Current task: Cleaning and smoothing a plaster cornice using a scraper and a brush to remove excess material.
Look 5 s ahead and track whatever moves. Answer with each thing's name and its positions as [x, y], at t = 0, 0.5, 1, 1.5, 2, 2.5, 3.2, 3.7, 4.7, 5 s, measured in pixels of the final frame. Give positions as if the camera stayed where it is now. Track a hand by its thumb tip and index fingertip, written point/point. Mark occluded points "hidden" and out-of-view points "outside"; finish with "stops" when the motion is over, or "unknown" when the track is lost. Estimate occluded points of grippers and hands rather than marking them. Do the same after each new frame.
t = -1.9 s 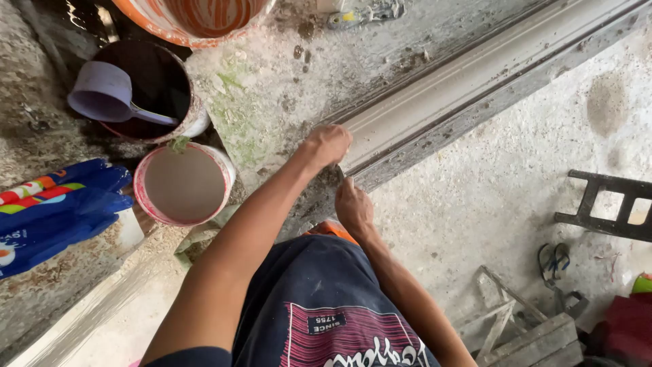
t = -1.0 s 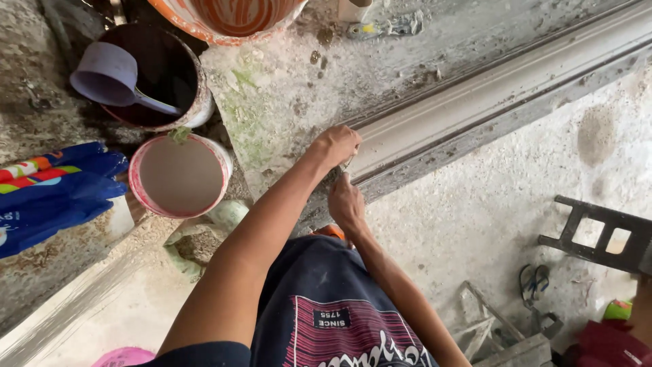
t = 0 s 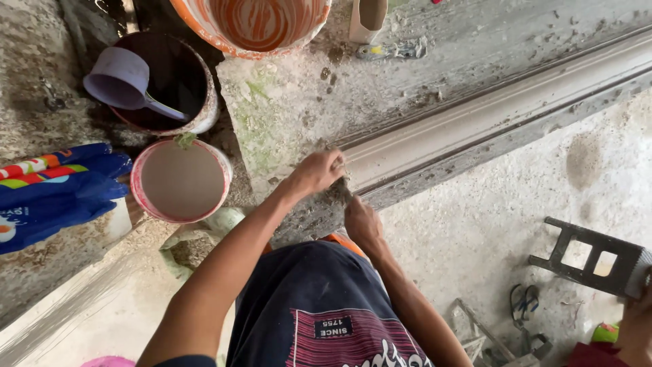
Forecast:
metal scraper with brown wooden handle: [346, 193] [343, 185] [343, 183] [345, 179] [350, 174] [364, 212] [371, 211] [346, 226] [347, 227] [331, 164]
small lump of plaster scraps: hidden hidden hidden hidden hidden hidden hidden [352, 158] [324, 143] [323, 139]
left hand: [343, 171]/[339, 165] [330, 174]/[327, 175] [332, 180]/[332, 178] [344, 198]/[346, 196] [341, 198]/[341, 200] [345, 197]/[343, 198] [345, 188]/[343, 189] [358, 164]/[355, 155] [330, 142]/[325, 141] [328, 140]/[324, 141]
right hand: [348, 204]/[353, 207] [339, 194]/[346, 195] [345, 188]/[351, 189] [342, 183]/[348, 188] [345, 185]/[347, 181] [333, 167]/[341, 165] [368, 211]/[370, 204] [343, 240]/[340, 220] [344, 241]/[339, 220] [322, 183]/[320, 166]

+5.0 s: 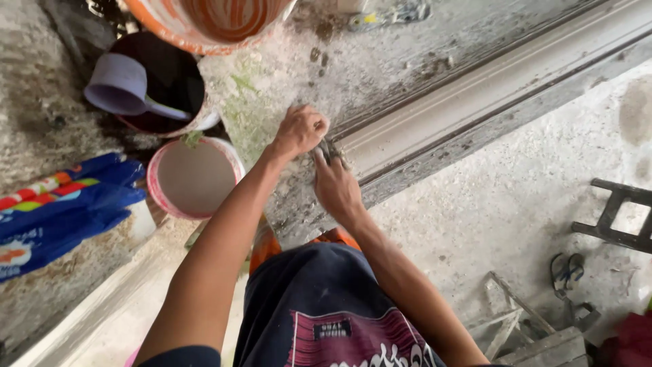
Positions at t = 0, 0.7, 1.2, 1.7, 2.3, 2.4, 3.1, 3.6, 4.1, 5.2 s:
metal scraper with brown wooden handle: [327, 154] [335, 187] [327, 208] [323, 221] [280, 189] [282, 194] [315, 189] [326, 204] [343, 215] [350, 240]
small lump of plaster scraps: [319, 125] [315, 127] [302, 119] [294, 123] [294, 123] [294, 123] [294, 123] hidden hidden hidden
left hand: [323, 127]/[320, 128] [320, 125]/[319, 126] [308, 119]/[307, 111] [279, 137]/[276, 121] [249, 186]/[248, 173] [248, 183]/[247, 171] [253, 131]/[216, 107] [308, 140]/[316, 128] [306, 162]/[319, 127] [321, 235]/[328, 192]
right hand: [319, 175]/[316, 157] [328, 203]/[328, 183] [328, 226]/[322, 204] [323, 240]/[314, 216] [281, 202]/[274, 186] [285, 210]/[278, 192] [319, 206]/[319, 183] [334, 232]/[332, 209] [345, 241]/[347, 220] [356, 263]/[354, 241]

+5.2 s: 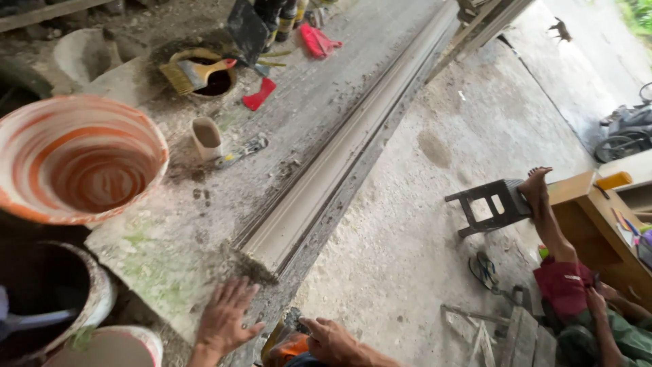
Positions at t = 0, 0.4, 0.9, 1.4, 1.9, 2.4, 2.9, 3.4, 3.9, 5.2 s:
metal scraper with brown wooden handle: [297, 323] [310, 316] [299, 311] [232, 353] [250, 317] [234, 321] [183, 315] [209, 280] [253, 289] [328, 279]
left hand: [265, 325]/[254, 282] [237, 329]/[231, 317] [233, 310]/[229, 299] outside [196, 361]/[211, 348] [201, 361]/[220, 338] outside/[210, 356] [198, 346]/[205, 346] [184, 346]/[156, 343] [231, 321]/[210, 310]
right hand: [313, 341]/[302, 322] [325, 336]/[314, 316] [312, 326]/[304, 307] [242, 352]/[237, 353] [251, 319]/[260, 323] [254, 321]/[236, 319] [207, 312]/[191, 306] [222, 289]/[212, 279] [271, 304]/[262, 289] [336, 295]/[333, 285]

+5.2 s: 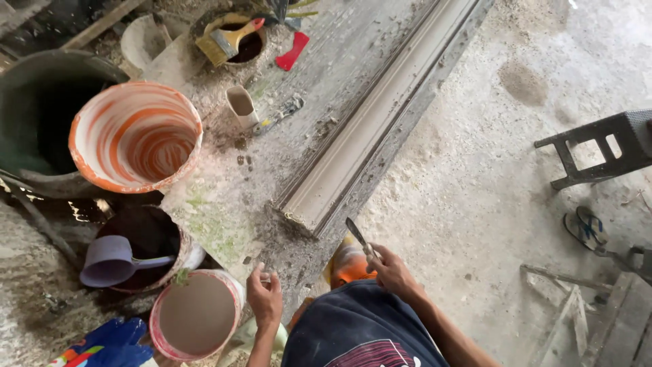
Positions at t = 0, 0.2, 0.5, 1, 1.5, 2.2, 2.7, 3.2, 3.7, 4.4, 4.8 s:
metal scraper with brown wooden handle: [362, 240] [359, 224] [334, 161] [356, 145] [295, 205] [256, 244] [252, 251] [255, 242] [258, 245] [266, 238] [247, 233]
plaster-caked putty knife with yellow handle: [278, 117] [278, 117] [278, 117] [288, 116] [260, 269] [255, 252] [254, 245] stops
left hand: [276, 274]/[259, 264] [271, 268]/[261, 260] [285, 194]/[277, 186] [282, 140]/[276, 134] [277, 278]/[270, 282] [273, 261]/[261, 256] [271, 254]/[259, 253] [272, 257]/[263, 258] [268, 255]/[262, 256] [269, 256]/[265, 259] [268, 252]/[261, 254]
right hand: [369, 256]/[368, 246] [365, 243]/[366, 238] [341, 176]/[340, 170] [369, 156]/[366, 153] [303, 209]/[293, 195] [262, 254]/[257, 241] [253, 258]/[249, 246] [260, 250]/[254, 237] [261, 249]/[258, 241] [265, 239]/[266, 232] [252, 240]/[251, 230]

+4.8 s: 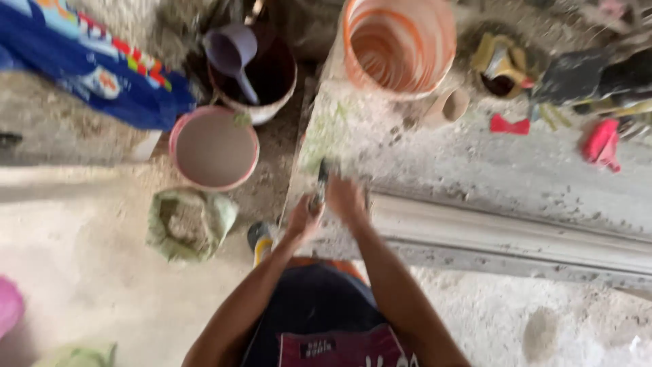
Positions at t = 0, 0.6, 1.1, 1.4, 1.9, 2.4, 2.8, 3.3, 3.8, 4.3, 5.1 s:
metal scraper with brown wooden handle: [331, 177] [339, 207] [330, 186] [335, 178] [333, 184] [336, 180] [337, 171] [337, 184] [334, 187] [340, 197] [336, 203]
plaster-caked putty knife with yellow handle: [321, 186] [318, 180] [319, 177] [319, 173] [316, 176] [319, 177] [321, 173] [320, 175] [319, 178] [332, 194] [332, 197]
left hand: [322, 204]/[314, 197] [305, 166]/[300, 162] [308, 170]/[305, 160] [310, 165]/[305, 157] [311, 165]/[309, 156] [306, 161]/[308, 158] [310, 162]/[311, 158] [310, 164]/[309, 162] [307, 169]/[307, 164] [322, 208]/[319, 218] [328, 210]/[331, 229]
right hand: [328, 185]/[335, 178] [343, 225]/[337, 208] [332, 203]/[326, 185] [339, 193]/[333, 175] [331, 200]/[328, 183] [340, 192]/[334, 180] [337, 184]/[333, 172] [334, 199]/[328, 184] [330, 207]/[327, 187] [338, 210]/[340, 197] [333, 212]/[334, 200]

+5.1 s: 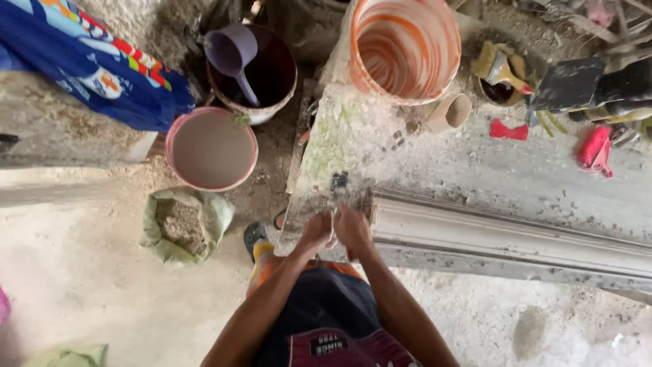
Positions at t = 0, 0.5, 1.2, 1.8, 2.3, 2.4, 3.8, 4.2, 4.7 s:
metal scraper with brown wooden handle: [340, 201] [351, 189] [341, 199] [346, 198] [343, 182] [338, 193] [334, 186] [336, 194] [337, 176]
plaster-caked putty knife with yellow handle: [336, 195] [338, 197] [338, 193] [337, 195] [336, 192] [337, 186] [320, 173] stops
left hand: [332, 207]/[335, 226] [332, 203]/[334, 219] [336, 213]/[337, 220] [331, 196]/[336, 212] [331, 198]/[334, 214] [332, 198]/[334, 215] [317, 165]/[296, 153] stops
right hand: [338, 210]/[339, 197] [347, 196]/[350, 182] [336, 209]/[337, 199] [340, 176]/[343, 175] [335, 191]/[337, 179] [332, 202]/[334, 190] [334, 206]/[328, 190] [337, 215]/[334, 191] [337, 196]/[336, 179]

